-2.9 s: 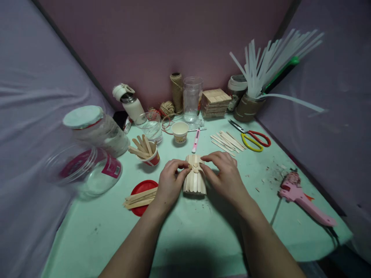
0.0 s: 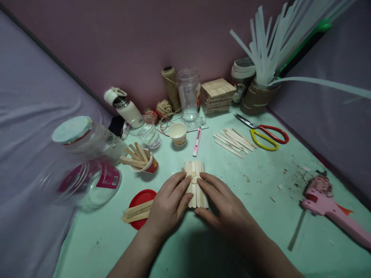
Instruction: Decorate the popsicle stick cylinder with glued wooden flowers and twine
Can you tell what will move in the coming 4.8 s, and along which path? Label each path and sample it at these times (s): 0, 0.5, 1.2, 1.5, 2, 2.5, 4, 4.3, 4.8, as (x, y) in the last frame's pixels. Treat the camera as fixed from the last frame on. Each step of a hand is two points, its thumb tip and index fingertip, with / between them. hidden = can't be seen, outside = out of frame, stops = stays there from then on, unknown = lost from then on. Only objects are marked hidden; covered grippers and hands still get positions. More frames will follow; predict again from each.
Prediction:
left hand: (188, 193)/(193, 176) (192, 195)/(193, 177) (190, 194)/(192, 178) (190, 194)/(192, 178) (190, 193)/(191, 177) (188, 180)/(192, 178) (182, 186)/(193, 178) stops

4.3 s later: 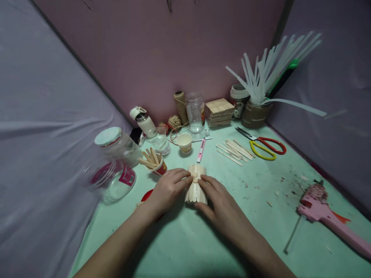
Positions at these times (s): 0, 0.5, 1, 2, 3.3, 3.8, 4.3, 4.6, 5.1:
small clear drinking glass: (161, 142) (161, 142) (161, 142) hidden (104, 221) (104, 217) stops
left hand: (187, 182)/(196, 178) (187, 181)/(191, 174) (155, 144)/(147, 126) unknown

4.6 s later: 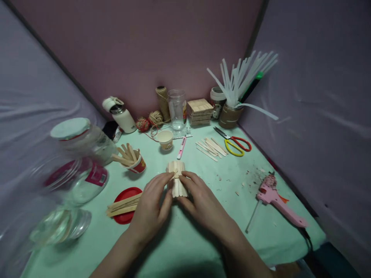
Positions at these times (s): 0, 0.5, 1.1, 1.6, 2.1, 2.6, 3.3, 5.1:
left hand: (169, 190)/(177, 171) (165, 186)/(172, 170) (167, 187)/(174, 171) (164, 190)/(167, 171) (166, 189)/(172, 172) (165, 191)/(168, 172) (167, 200)/(170, 189) (242, 180)/(247, 185)
right hand: (182, 196)/(175, 176) (181, 196)/(175, 177) (180, 195)/(175, 176) (179, 196)/(174, 177) (180, 195)/(173, 177) (180, 195)/(173, 178) (183, 205)/(180, 183) unknown

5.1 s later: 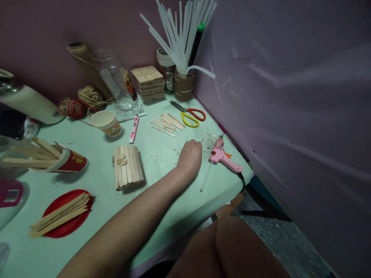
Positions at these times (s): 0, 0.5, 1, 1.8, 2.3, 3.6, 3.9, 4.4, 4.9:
pink hot glue gun: (221, 157) (221, 157) (221, 157) (221, 155) (223, 176) (218, 184) stops
left hand: (197, 150)/(201, 154) (187, 174)/(190, 172) (179, 172)/(178, 170) (180, 170)/(178, 170) (173, 168)/(172, 166) (176, 170)/(174, 167) stops

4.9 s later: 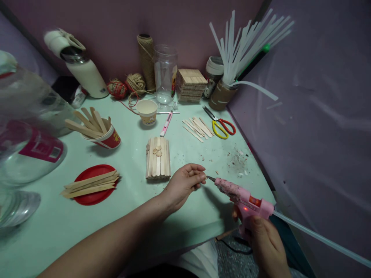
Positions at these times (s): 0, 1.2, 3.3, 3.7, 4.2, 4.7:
pink hot glue gun: (248, 203) (249, 204) hidden (246, 169) (252, 173) (252, 173)
small wooden petal piece: (217, 172) (217, 172) (217, 172) (217, 172) (213, 174) (209, 177)

